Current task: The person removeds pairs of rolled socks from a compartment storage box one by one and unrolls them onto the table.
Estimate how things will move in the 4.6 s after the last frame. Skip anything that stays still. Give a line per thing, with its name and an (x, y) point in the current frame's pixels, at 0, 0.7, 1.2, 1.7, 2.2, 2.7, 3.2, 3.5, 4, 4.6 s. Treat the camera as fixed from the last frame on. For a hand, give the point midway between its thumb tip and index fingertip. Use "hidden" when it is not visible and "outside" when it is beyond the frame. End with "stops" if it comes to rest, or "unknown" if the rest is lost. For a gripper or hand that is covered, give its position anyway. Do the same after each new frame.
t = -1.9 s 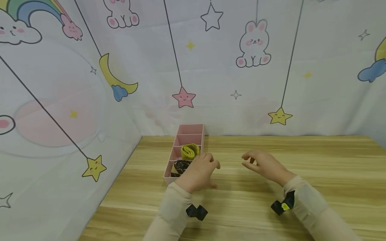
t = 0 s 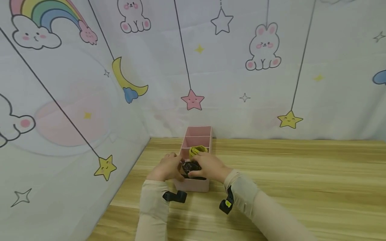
brown argyle sock: (191, 168) (191, 168) (190, 168) (189, 166) (195, 162) (213, 165) (225, 176) (230, 181) (237, 182) (243, 181)
left hand: (182, 170) (182, 170) (181, 170) (181, 171) (186, 164) (198, 163) (204, 165) (211, 169) (224, 176) (232, 180)
right hand: (187, 167) (186, 168) (187, 163) (192, 156) (204, 151) (219, 156) (230, 167) (233, 171) (240, 170) (244, 172)

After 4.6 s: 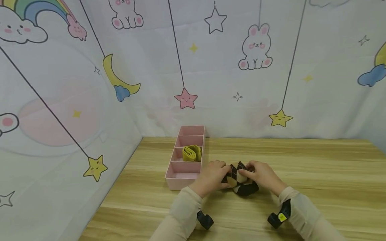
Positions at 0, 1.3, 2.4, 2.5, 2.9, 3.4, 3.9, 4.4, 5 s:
brown argyle sock: (238, 179) (239, 181) (232, 188) (231, 188) (230, 190) (231, 191) (232, 188) (233, 186) (232, 184)
left hand: (226, 178) (227, 177) (219, 179) (219, 179) (218, 180) (220, 181) (221, 189) (222, 197) (223, 201)
right hand: (237, 170) (236, 174) (229, 182) (229, 182) (228, 183) (228, 181) (230, 176) (230, 171) (229, 168)

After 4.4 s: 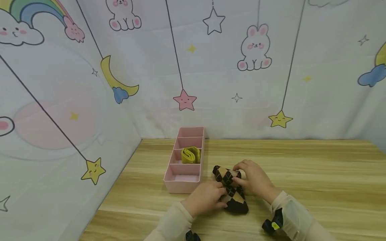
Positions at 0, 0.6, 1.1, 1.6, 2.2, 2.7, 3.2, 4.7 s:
right hand: (229, 173) (228, 169) (227, 174) (228, 175) (230, 170) (231, 164) stops

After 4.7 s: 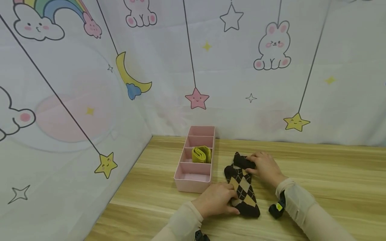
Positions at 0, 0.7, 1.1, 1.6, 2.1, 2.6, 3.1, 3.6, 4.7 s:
brown argyle sock: (242, 184) (242, 183) (242, 182) (242, 181) (242, 180) (243, 179) (243, 179) (242, 179) (242, 176)
right hand: (242, 163) (246, 159) (247, 156) (247, 153) (249, 149) (249, 146) (250, 145) (250, 143) (245, 146)

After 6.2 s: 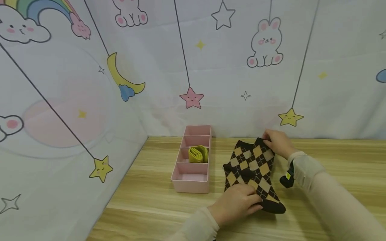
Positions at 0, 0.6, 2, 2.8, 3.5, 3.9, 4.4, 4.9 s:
brown argyle sock: (261, 175) (265, 180) (265, 182) (266, 168) stops
left hand: (256, 203) (260, 211) (254, 205) (228, 186) (200, 175) (190, 173) (182, 172) (180, 172)
right hand: (259, 140) (263, 146) (261, 145) (251, 139) (231, 140) (221, 143) (206, 146) (197, 149)

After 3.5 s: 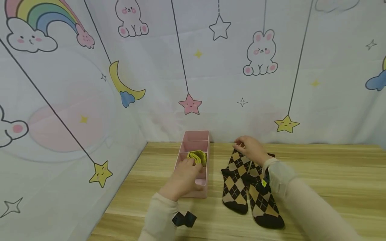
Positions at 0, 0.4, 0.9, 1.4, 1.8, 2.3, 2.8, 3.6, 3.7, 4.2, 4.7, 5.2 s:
rolled yellow socks: (197, 158) (197, 158) (197, 158) (197, 158) (195, 159) (194, 159) (194, 160) (195, 157) (194, 157) (199, 152) (211, 153) (225, 156)
left hand: (198, 179) (188, 177) (180, 176) (179, 176) (180, 177) (180, 176) (180, 177) (181, 175) (181, 175) (187, 172) (195, 167) (204, 165)
right hand: (229, 145) (219, 147) (205, 150) (195, 154) (192, 159) (192, 159) (193, 160) (194, 155) (194, 153) (199, 148) (210, 148) (223, 150)

